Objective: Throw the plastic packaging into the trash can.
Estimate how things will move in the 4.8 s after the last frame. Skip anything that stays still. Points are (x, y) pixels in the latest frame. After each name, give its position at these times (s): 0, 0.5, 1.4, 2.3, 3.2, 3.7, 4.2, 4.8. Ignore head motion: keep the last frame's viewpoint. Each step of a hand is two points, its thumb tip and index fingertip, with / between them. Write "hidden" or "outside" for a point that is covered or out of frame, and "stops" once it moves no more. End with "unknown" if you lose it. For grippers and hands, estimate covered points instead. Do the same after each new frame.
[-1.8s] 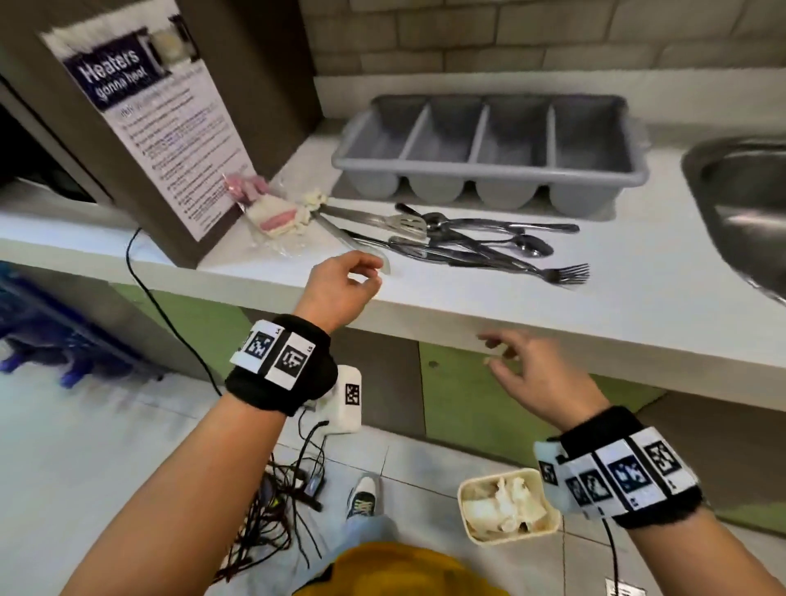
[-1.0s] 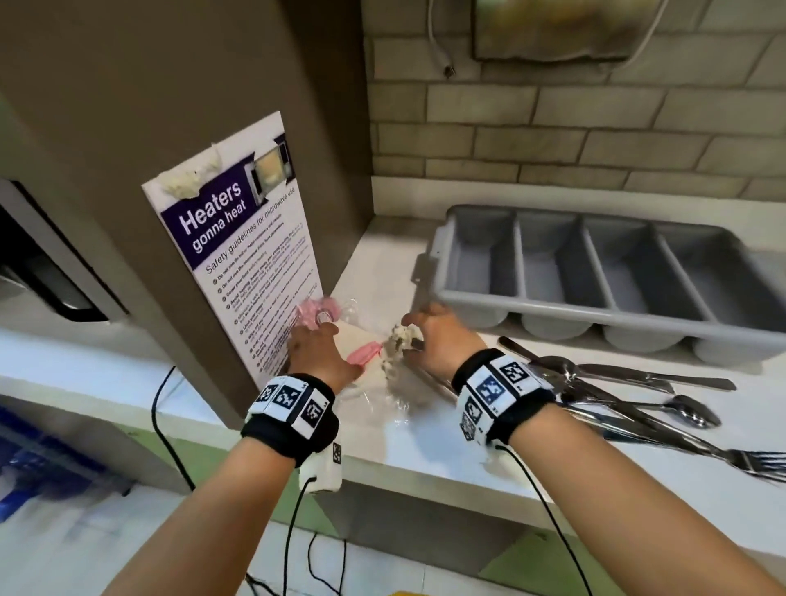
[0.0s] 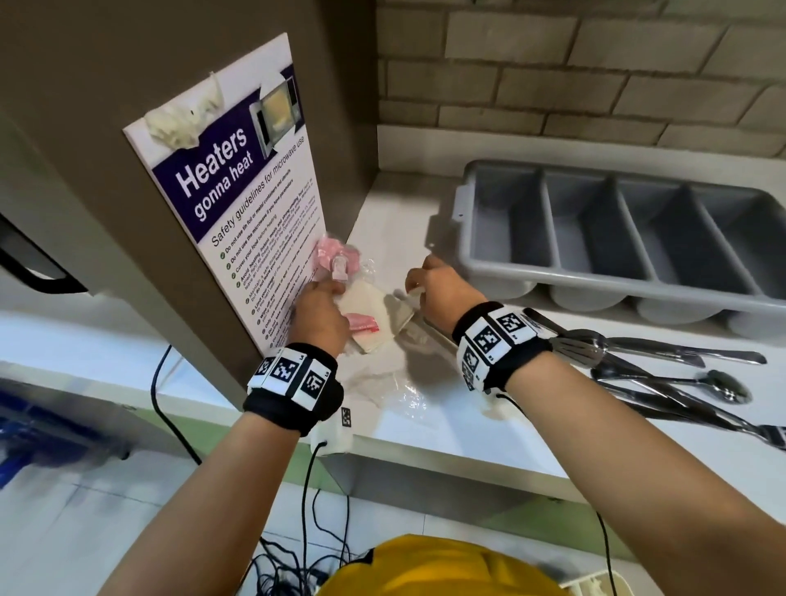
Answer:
pink and clear plastic bag: (344, 280) (347, 305) (438, 310) outside outside stops
crumpled white tissue: (407, 297) (439, 331) (520, 417) outside outside outside hidden hidden
left hand: (339, 317)/(343, 287) (345, 329)/(347, 311) (425, 347)/(435, 320) outside outside outside outside outside
right hand: (429, 295)/(408, 288) (422, 322)/(410, 318) (554, 437)/(528, 411) outside outside outside outside outside

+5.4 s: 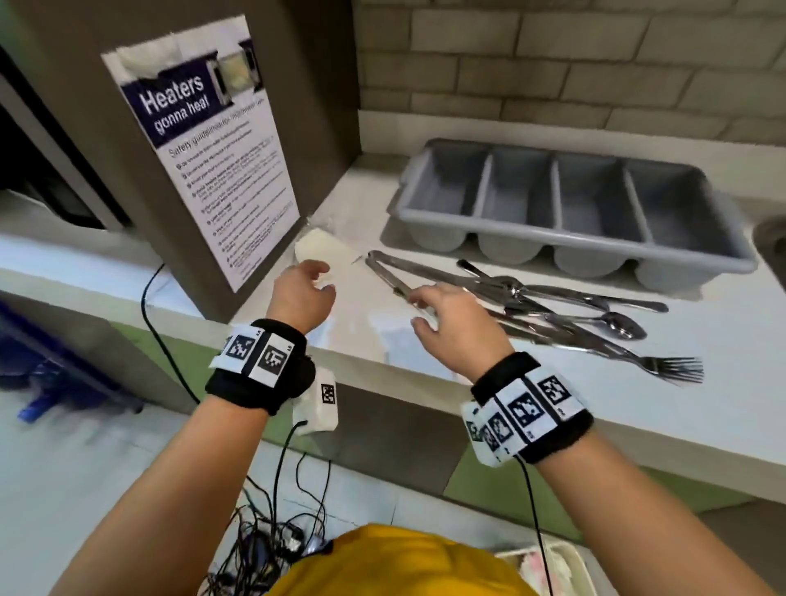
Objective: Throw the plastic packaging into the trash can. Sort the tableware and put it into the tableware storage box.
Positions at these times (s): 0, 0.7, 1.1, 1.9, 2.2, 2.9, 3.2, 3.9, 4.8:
clear plastic wrapper: (307, 230) (307, 230) (305, 220) (542, 262) (662, 528) (545, 584) (537, 592) (541, 594) hidden
white paper napkin: (325, 251) (325, 251) (325, 231) (653, 329) outside outside (562, 586) (556, 579) (556, 579)
left hand: (326, 284)/(325, 265) (295, 266)/(293, 254) (291, 253)/(293, 218) (503, 322)/(537, 313) (606, 566)/(641, 580) outside/(532, 594) (521, 584)/(529, 582) outside/(531, 575) (717, 507)/(722, 492)
right hand: (412, 317)/(404, 298) (323, 267)/(341, 235) (345, 230)/(346, 219) (676, 364)/(682, 324) outside outside outside outside/(563, 591) (757, 592)/(740, 549)

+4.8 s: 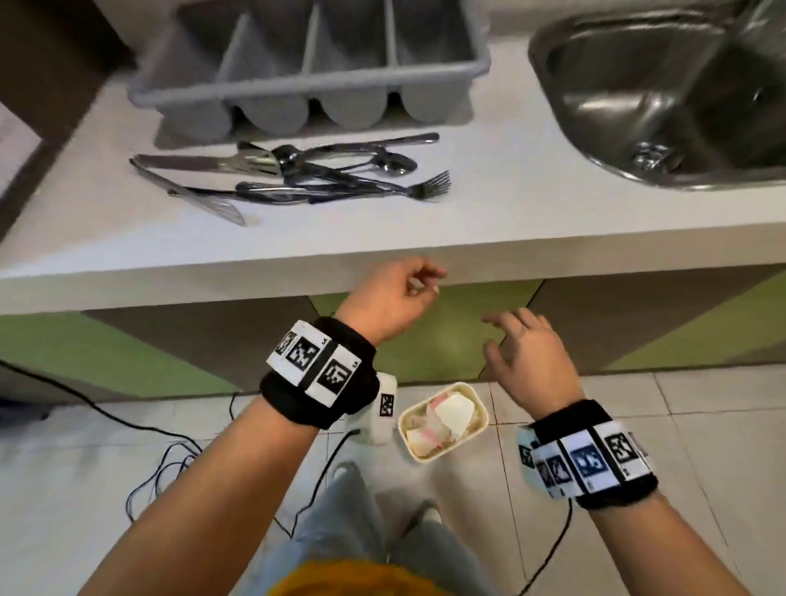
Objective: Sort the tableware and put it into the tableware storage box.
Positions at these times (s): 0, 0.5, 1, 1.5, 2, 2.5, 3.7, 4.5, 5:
metal tongs: (194, 171) (194, 171) (225, 175) (220, 174) (199, 79) (175, 25) (208, 42) stops
steel table knife: hidden hidden (281, 190) (292, 188) (299, 179) (284, 150) hidden (265, 63) (265, 63)
left hand: (435, 286)/(446, 275) (229, 178)/(241, 162) (148, 187)/(179, 148) (161, 189)/(172, 162) (147, 126)/(147, 94) (133, 64)/(147, 78) unknown
right hand: (487, 343)/(482, 318) (370, 222)/(366, 206) (315, 196)/(311, 181) (319, 197)/(318, 193) (330, 182)/(327, 182) (328, 158)/(325, 157) unknown

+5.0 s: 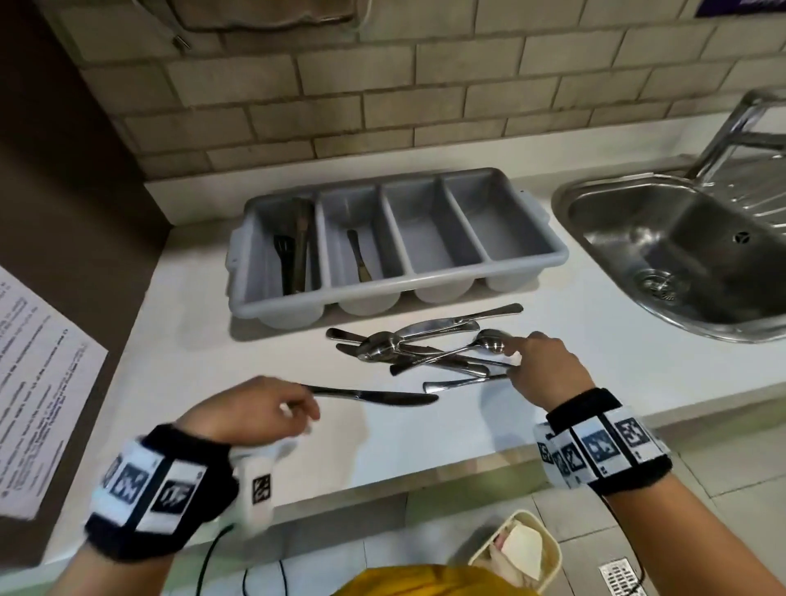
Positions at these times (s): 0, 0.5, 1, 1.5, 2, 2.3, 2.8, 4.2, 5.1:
steel table knife: (359, 394) (366, 393) (367, 386) (383, 330) (347, 233) (345, 236) (357, 256) stops
steel fork: (479, 380) (485, 380) (488, 383) (479, 346) (463, 264) (470, 240) (464, 215) (423, 250) (423, 250)

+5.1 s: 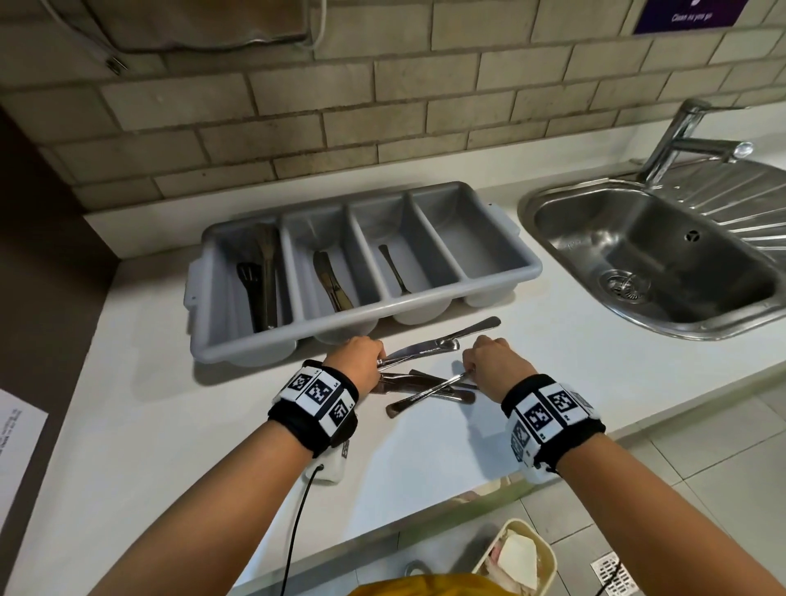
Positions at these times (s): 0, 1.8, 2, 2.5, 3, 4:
steel fork: (464, 386) (464, 386) (464, 386) (464, 386) (464, 386) (479, 378)
steel spoon: (442, 386) hidden hidden (457, 252) stops
steel spoon: (405, 356) hidden hidden (453, 253) stops
steel table knife: (399, 377) (399, 377) (399, 377) (399, 377) (399, 377) (383, 372)

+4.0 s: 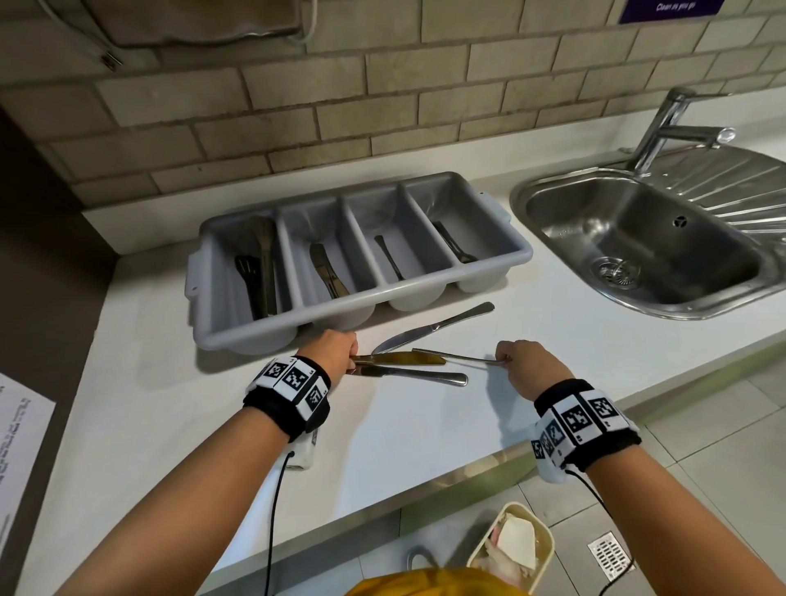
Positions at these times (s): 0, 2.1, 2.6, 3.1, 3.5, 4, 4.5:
steel fork: (473, 359) hidden (393, 261) stops
steel table knife: (381, 358) (331, 269) stops
steel table knife: (393, 372) (393, 372) (393, 372) (393, 372) (391, 373) (392, 374) (392, 336)
steel table knife: (435, 327) (435, 327) (435, 327) (435, 327) (432, 327) (439, 338) (445, 267)

